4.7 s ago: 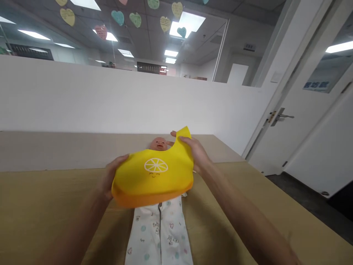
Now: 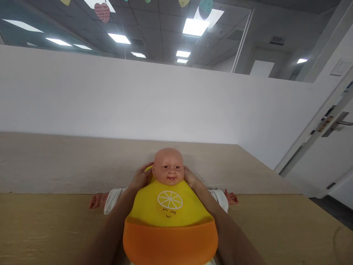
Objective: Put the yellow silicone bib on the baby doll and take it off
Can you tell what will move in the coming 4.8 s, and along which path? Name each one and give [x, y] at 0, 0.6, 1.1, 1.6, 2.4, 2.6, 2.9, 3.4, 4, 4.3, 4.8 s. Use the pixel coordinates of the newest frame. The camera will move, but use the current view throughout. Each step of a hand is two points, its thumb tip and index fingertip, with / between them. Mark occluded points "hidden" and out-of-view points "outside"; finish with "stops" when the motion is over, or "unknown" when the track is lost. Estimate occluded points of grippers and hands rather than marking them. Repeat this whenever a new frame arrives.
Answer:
left hand: [156, 168]/[156, 166] [156, 170]/[157, 170] [157, 170]/[156, 173] [156, 171]/[160, 171] [154, 170]/[161, 169] [154, 170]/[161, 169] [154, 170]/[158, 171] [154, 171]/[157, 169] [156, 164]/[157, 171] [156, 168]/[154, 175] [157, 173]/[150, 180]

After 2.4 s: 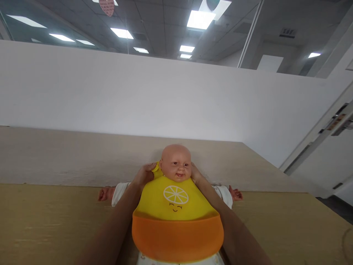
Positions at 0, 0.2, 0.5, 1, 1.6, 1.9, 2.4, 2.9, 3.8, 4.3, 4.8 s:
left hand: [159, 166]/[166, 165] [159, 166]/[166, 165] [159, 165]/[163, 167] [159, 167]/[162, 165] [162, 160]/[162, 166] [161, 164]/[159, 171] [162, 169]/[155, 175] [159, 167]/[153, 171] [160, 167]/[158, 169] [162, 166]/[163, 165] [160, 167]/[161, 170]

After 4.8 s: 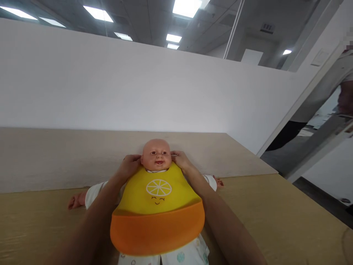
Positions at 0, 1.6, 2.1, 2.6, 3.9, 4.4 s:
yellow silicone bib with orange pocket: [158, 207] [154, 193] [154, 186] [156, 188] [157, 183] [157, 183]
left hand: [145, 162]/[147, 164] [138, 177]/[138, 170] [138, 169]/[138, 168] [124, 203]/[124, 185] [109, 241]/[119, 212] [114, 264]/[122, 232]
right hand: [168, 159]/[165, 156] [178, 177]/[174, 168] [177, 166]/[173, 163] [190, 184]/[185, 175] [203, 216]/[195, 196] [200, 245]/[190, 218]

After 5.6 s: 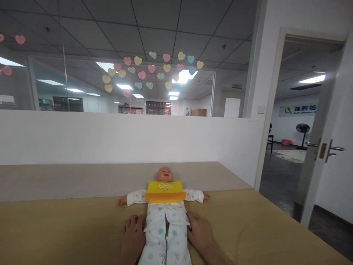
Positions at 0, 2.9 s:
left hand: [139, 229]/[142, 221] [143, 189]/[144, 190]
right hand: [190, 225]/[186, 216] [195, 188]/[193, 188]

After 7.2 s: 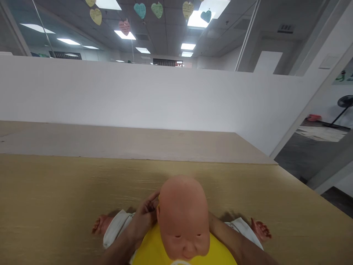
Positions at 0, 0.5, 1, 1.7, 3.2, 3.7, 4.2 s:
yellow silicone bib with orange pocket: [179, 261] [181, 262] [180, 252] [178, 256] outside outside [300, 203]
baby doll in white patterned pajamas: [183, 228] [183, 228] [178, 221] [177, 217] stops

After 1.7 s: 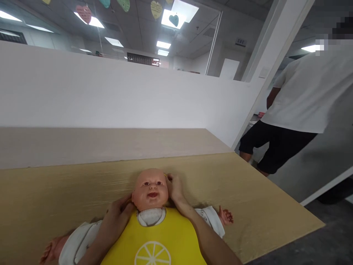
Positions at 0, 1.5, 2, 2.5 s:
yellow silicone bib with orange pocket: [153, 244] [157, 248] [163, 247] [231, 175]
right hand: [165, 177]/[163, 184] [152, 211]/[137, 212] [180, 188]/[173, 183] [239, 121]/[233, 118]

